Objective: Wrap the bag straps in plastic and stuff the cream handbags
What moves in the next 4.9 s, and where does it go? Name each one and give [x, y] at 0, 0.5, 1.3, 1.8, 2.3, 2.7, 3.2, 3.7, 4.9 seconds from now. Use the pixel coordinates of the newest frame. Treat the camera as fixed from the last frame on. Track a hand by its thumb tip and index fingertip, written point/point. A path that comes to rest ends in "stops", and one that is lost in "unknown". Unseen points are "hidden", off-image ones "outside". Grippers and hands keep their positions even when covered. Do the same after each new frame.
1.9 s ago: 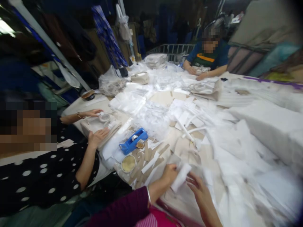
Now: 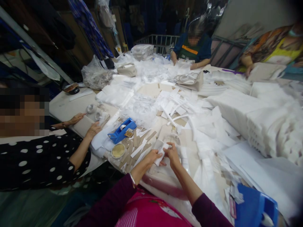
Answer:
flat beige strip: hidden [133, 138] [129, 136] [126, 133] [152, 133] [170, 160] [165, 160] [163, 157] hidden
left hand: [164, 154]/[165, 154] [162, 155]/[162, 157] [163, 156]/[161, 157] [162, 156]/[160, 157] [163, 154]/[161, 157] [162, 153]/[161, 155] [161, 153]/[157, 151] [161, 152]/[159, 153] [163, 156]/[163, 156]
right hand: [164, 149]/[167, 145] [165, 141]/[165, 142] [133, 136]/[132, 137] [135, 136]/[136, 136] [155, 141]/[158, 141] [173, 162]/[176, 164] [166, 160]/[170, 162] [162, 156]/[165, 157] [163, 152]/[162, 155]

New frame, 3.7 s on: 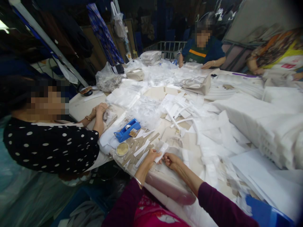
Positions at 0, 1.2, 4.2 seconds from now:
right hand: [164, 156]/[166, 158] [165, 153]/[163, 155] [168, 202]/[167, 207]

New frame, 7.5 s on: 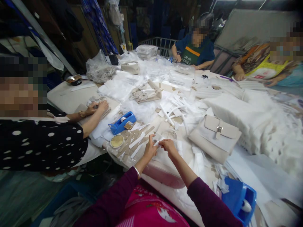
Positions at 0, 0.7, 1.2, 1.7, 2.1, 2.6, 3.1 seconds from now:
left hand: [160, 146]/[155, 137] [159, 145]/[158, 142] [159, 144]/[157, 137] [159, 144]/[158, 142] stops
right hand: [159, 142]/[160, 145] [161, 146]/[162, 148] [161, 143]/[161, 144] [160, 145]/[160, 147] [162, 150]/[164, 147] [161, 146]/[163, 142] [158, 142]/[159, 143]

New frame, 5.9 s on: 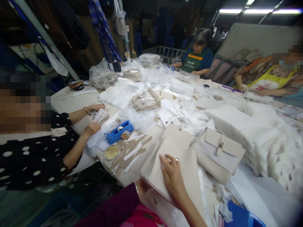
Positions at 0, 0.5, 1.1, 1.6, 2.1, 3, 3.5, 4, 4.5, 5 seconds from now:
cream handbag: [171, 167] [167, 170] [162, 172] [163, 173] [168, 174] [166, 172] [165, 169] [161, 170] [161, 169] [162, 168]

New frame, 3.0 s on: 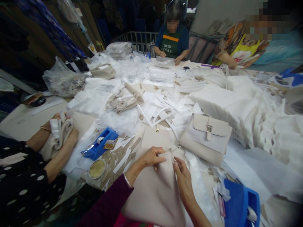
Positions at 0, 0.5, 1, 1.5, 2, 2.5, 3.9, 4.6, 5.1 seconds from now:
cream handbag: [156, 183] [155, 179] [152, 180] [155, 175] stops
left hand: [167, 161]/[166, 161] [167, 157]/[167, 154] [142, 155]/[138, 153] [140, 152]/[139, 151] [140, 152]/[139, 148] [147, 151]/[150, 146] [161, 171]/[162, 158] [161, 170]/[163, 159] [161, 170]/[164, 159]
right hand: [175, 163]/[173, 158] [170, 159]/[168, 157] [170, 158]/[171, 160] [171, 155]/[171, 154] [169, 157]/[167, 152] [164, 157]/[165, 152] stops

